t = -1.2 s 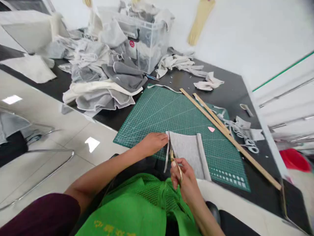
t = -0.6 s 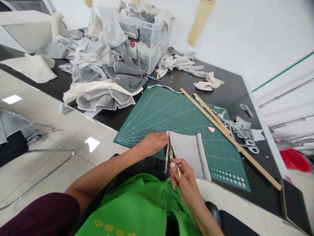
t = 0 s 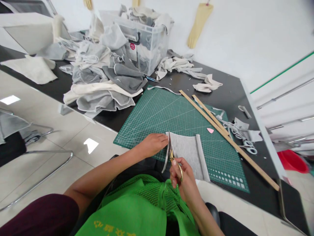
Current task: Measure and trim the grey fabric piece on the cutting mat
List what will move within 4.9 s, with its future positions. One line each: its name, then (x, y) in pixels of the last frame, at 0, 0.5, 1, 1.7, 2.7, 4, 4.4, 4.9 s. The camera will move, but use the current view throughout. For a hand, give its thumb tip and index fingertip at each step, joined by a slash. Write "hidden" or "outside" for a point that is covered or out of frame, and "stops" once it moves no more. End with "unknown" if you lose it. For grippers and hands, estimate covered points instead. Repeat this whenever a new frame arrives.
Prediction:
gold-handled scissors: (172, 156) (171, 153) (171, 153) (171, 152) (171, 150) stops
right hand: (173, 160)/(173, 165) (172, 156)/(172, 161) (172, 157)/(172, 161) (172, 156)/(172, 160) (171, 154)/(172, 158) stops

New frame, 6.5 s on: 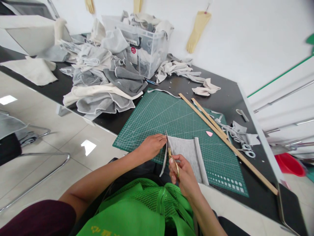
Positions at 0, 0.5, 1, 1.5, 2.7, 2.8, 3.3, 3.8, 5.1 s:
gold-handled scissors: (170, 153) (171, 150) (171, 148) (170, 149) (182, 134) (182, 130) (182, 122) (186, 120) (185, 120)
grey fabric piece: (187, 155) (187, 154) (188, 153) (188, 154) (186, 158) (187, 152) (190, 142) (188, 138) (193, 136)
thin grey fabric strip: (165, 157) (165, 156) (165, 156) (164, 156) (164, 156) (165, 154) (167, 150) (171, 133) (174, 127)
left hand: (162, 144)/(168, 142) (161, 143)/(168, 141) (160, 143)/(168, 141) (160, 143)/(168, 141) (165, 138)/(168, 141) (168, 136)/(169, 139) (172, 136)/(174, 136) (181, 123)/(178, 124) (188, 119)/(182, 119)
right hand: (170, 158)/(172, 161) (171, 153)/(172, 158) (171, 150)/(172, 156) (170, 152)/(171, 156) (178, 137)/(183, 137) (178, 131)/(182, 132) (183, 124)/(183, 125) (186, 120)/(185, 123) (190, 127)/(183, 122)

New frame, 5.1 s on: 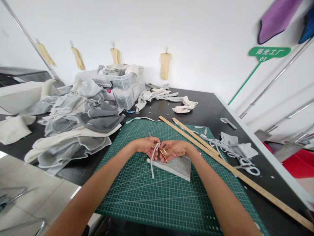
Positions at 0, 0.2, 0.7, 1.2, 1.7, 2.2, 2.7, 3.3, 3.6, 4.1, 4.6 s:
gold-handled scissors: (160, 149) (158, 146) (153, 150) (149, 152) (150, 148) (147, 146) (155, 143) (170, 131) (169, 131) (168, 133) (165, 134)
grey fabric piece: (173, 166) (173, 165) (172, 163) (171, 161) (171, 161) (168, 163) (169, 161) (161, 159) (161, 158) (161, 156) (157, 150)
thin grey fabric strip: (152, 159) (153, 157) (153, 156) (201, 123) hidden hidden hidden hidden hidden hidden hidden
left hand: (163, 146)/(160, 146) (164, 145)/(160, 147) (164, 145)/(162, 147) (165, 142)/(160, 147) (165, 141)/(160, 147) (162, 137)/(161, 142) (162, 138)/(160, 139) (160, 149)/(163, 143) (162, 149)/(165, 147) (162, 154)/(164, 141) (151, 149)/(156, 137)
right hand: (165, 156)/(160, 150) (162, 158)/(159, 155) (161, 143)/(160, 146) (214, 124)/(214, 127) (186, 130)/(187, 132) (157, 145)/(155, 141) (157, 142)/(164, 146) (174, 137)/(177, 135) (175, 139)/(176, 137) (177, 138)/(175, 137) (163, 151)/(165, 148)

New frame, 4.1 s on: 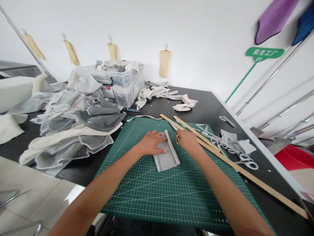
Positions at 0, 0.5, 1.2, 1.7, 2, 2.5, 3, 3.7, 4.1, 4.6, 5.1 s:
grey fabric piece: (165, 153) (161, 148) (161, 148) (163, 145) (162, 147) (161, 145) (163, 144) (158, 143) (157, 146) (161, 148) (162, 146)
short wooden ruler: (196, 134) (196, 134) (196, 134) (196, 134) (196, 134) (195, 131) (193, 126) (165, 145) (164, 151) (160, 168) (163, 163)
left hand: (167, 152)/(168, 139) (155, 147)/(158, 135) (141, 145)/(148, 133) (145, 140)/(150, 127) (160, 149)/(161, 144) (165, 142)/(158, 137) (161, 141)/(159, 136) (161, 132)/(160, 137) (162, 137)/(161, 142) (163, 149)/(163, 140) (163, 149)/(166, 139)
right hand: (180, 136)/(178, 135) (167, 149)/(169, 146) (178, 147)/(179, 145) (186, 147)/(183, 144) (179, 143)/(176, 143) (197, 130)/(197, 129) (197, 127)/(196, 128) (168, 143)/(165, 144) (167, 148)/(164, 150) (168, 170)/(165, 165) (167, 162)/(164, 160)

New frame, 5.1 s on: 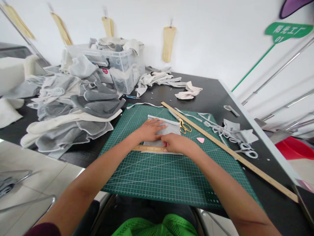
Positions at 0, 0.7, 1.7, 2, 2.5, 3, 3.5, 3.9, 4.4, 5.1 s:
short wooden ruler: (163, 150) (165, 153) (163, 152) (164, 152) (165, 154) (166, 154) stops
left hand: (163, 137)/(167, 127) (165, 143)/(167, 126) (157, 153)/(165, 129) (155, 153)/(165, 129) (156, 156)/(164, 129) (154, 157)/(164, 129) (156, 154)/(164, 129) unknown
right hand: (167, 149)/(164, 147) (168, 150)/(166, 148) (165, 150)/(166, 149) (177, 153)/(175, 149) (169, 154)/(170, 151) (169, 156)/(169, 151) (169, 156)/(170, 152) (168, 156)/(168, 153) (179, 138)/(179, 139) (165, 154)/(162, 151)

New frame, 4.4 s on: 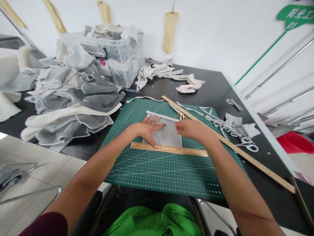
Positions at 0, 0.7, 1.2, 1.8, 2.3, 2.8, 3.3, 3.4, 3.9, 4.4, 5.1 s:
long wooden ruler: (221, 138) (221, 138) (221, 138) (221, 138) (221, 138) (221, 138) (227, 141) (227, 142) (197, 122) (185, 126) (185, 126)
left hand: (155, 149)/(165, 123) (158, 143)/(164, 124) (169, 127)/(169, 120) (178, 124)/(172, 116) (178, 125)/(172, 113) (175, 123)/(171, 119) (176, 124)/(172, 118) (176, 124)/(173, 117) (179, 126)/(174, 125) (175, 126)/(177, 115) (177, 126)/(172, 124)
right hand: (180, 131)/(180, 133) (166, 148)/(163, 145) (167, 147)/(165, 145) (168, 148)/(165, 145) (167, 147)/(165, 146) (179, 126)/(179, 127) (201, 123)/(199, 122) (201, 120)/(199, 121) (182, 118)/(177, 117) (179, 125)/(173, 125) (186, 118)/(187, 114)

